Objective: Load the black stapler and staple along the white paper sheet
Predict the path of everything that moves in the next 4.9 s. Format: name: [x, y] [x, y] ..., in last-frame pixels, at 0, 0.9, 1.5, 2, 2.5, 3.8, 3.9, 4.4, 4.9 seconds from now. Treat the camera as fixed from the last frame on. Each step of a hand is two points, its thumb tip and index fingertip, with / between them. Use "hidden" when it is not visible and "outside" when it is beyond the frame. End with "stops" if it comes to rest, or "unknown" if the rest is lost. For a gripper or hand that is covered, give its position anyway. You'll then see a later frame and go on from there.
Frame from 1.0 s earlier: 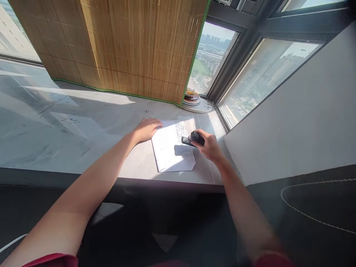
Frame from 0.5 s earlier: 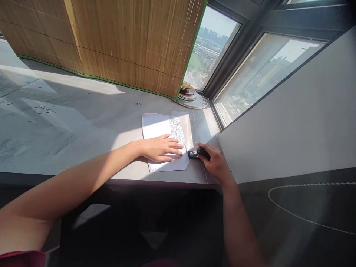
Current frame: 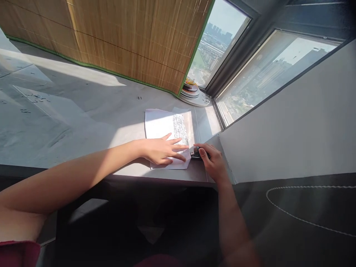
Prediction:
black stapler with orange button: [199, 153] [196, 154] [195, 154] [213, 145] [165, 127] [161, 120] [162, 119] [169, 124] [169, 125]
left hand: [172, 161]/[187, 164] [175, 166]/[191, 163] [174, 166]/[184, 164] [183, 154]/[188, 153] [146, 105]/[153, 110] unknown
right hand: [199, 148]/[193, 147] [191, 145]/[191, 152] [188, 147]/[188, 154] [212, 144]/[216, 146] [169, 125]/[170, 122] [168, 126]/[161, 125] [170, 124]/[166, 121] [168, 124]/[172, 120] [161, 129]/[155, 129]

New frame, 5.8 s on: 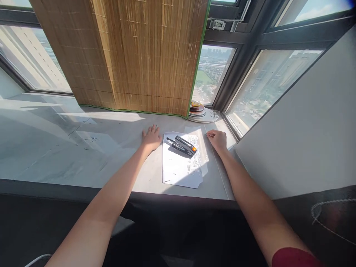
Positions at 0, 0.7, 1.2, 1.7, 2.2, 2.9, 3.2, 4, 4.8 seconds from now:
black stapler with orange button: [182, 146] [178, 145] [184, 141] [185, 141] [185, 140] [190, 139] [184, 143] [178, 149] [192, 155]
white paper sheets with handwriting: [182, 159] [182, 159] [182, 159] [182, 159] [182, 159] [182, 159] [182, 159] [182, 159] [196, 166]
left hand: [160, 136]/[161, 127] [161, 133]/[163, 132] [161, 128]/[164, 127] [173, 133]/[175, 132] [175, 141]/[176, 141] [175, 141]/[174, 139] [175, 143]/[178, 139] [168, 136]/[170, 134] [168, 135]/[170, 135]
right hand: [208, 135]/[206, 135] [181, 150]/[179, 144] [188, 144]/[187, 138] [188, 143]/[188, 138] [188, 144]/[187, 139] [192, 142]/[191, 137] [185, 145]/[185, 140] [180, 154]/[180, 148] [194, 163]/[196, 159]

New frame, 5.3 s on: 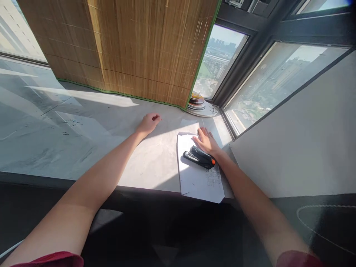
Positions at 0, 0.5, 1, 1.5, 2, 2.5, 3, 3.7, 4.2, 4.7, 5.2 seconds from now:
black stapler with orange button: [200, 158] [200, 158] [200, 158] [200, 158] [200, 158] [166, 139] [208, 162] [200, 160] [200, 160] [196, 159] [195, 161]
white paper sheets with handwriting: [199, 168] [156, 150] [151, 147] [187, 154] [167, 150] [165, 148] [165, 148] [165, 148] [171, 149] stops
left hand: [162, 117]/[162, 121] [137, 99]/[130, 112] [135, 97]/[130, 111] [144, 101]/[136, 113] [161, 113]/[156, 120] [164, 127]/[165, 127] [164, 128]/[166, 128] [179, 164]/[188, 161] [184, 170]/[193, 163] [184, 171]/[194, 164] [185, 171]/[197, 162]
right hand: [195, 134]/[197, 129] [156, 122]/[160, 116] [152, 120]/[156, 114] [186, 129]/[186, 123] [167, 124]/[167, 116] [169, 141]/[163, 131] [209, 164]/[203, 153] [204, 162]/[196, 150] [201, 164]/[193, 151] [201, 165]/[188, 153] [199, 166]/[184, 155]

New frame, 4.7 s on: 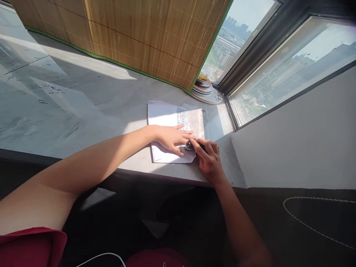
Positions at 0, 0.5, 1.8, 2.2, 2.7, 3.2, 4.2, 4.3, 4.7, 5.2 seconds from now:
black stapler with orange button: [197, 146] [198, 148] [210, 137] [162, 118] [162, 118] [162, 118] [162, 118] [162, 118] [183, 122] [184, 114]
white paper sheets with handwriting: [171, 133] [171, 133] [193, 146] [193, 146] [155, 134] [146, 134] [170, 139] stops
left hand: [183, 157]/[193, 151] [183, 157]/[196, 149] [166, 90]/[155, 104] [143, 73]/[131, 89] [71, 52]/[83, 77] [94, 55]/[97, 78] [164, 111]/[165, 109] [164, 110]/[164, 109] [163, 110]/[164, 109] [160, 108]/[163, 109]
right hand: [200, 152]/[189, 139] [198, 154]/[184, 141] [204, 134]/[209, 127] [199, 117]/[201, 110] [158, 104]/[158, 95] [151, 102]/[153, 93] [189, 103]/[185, 102] [187, 106]/[187, 112] [172, 139]/[179, 131] [183, 119]/[181, 116]

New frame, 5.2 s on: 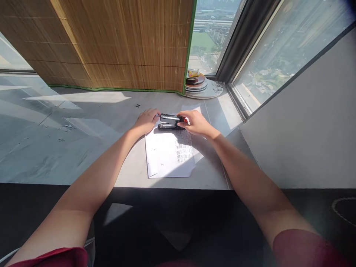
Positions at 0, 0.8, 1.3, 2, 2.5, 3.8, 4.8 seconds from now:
black stapler with orange button: [172, 122] [173, 123] [173, 124] [171, 122] [168, 116] [170, 120] [180, 117]
left hand: [157, 118]/[160, 118] [155, 116]/[159, 117] [151, 104]/[152, 110] [139, 92]/[144, 105] [135, 93]/[150, 99] [125, 100]/[129, 96] [145, 95]/[166, 103]
right hand: [179, 124]/[177, 121] [182, 119]/[180, 120] [183, 119]/[181, 120] [180, 121]/[178, 121] [180, 117]/[180, 114] [180, 116]/[181, 114] [158, 129]/[149, 127]

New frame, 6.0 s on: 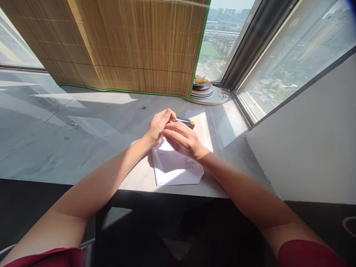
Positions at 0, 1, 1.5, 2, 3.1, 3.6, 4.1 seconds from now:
left hand: [166, 101]/[172, 116] [171, 103]/[165, 123] [174, 106]/[165, 124] [174, 106]/[165, 124] [177, 111]/[165, 126] stops
right hand: [166, 134]/[158, 135] [165, 138]/[159, 139] [165, 138]/[160, 139] [166, 136]/[162, 139] [168, 135]/[165, 138] stops

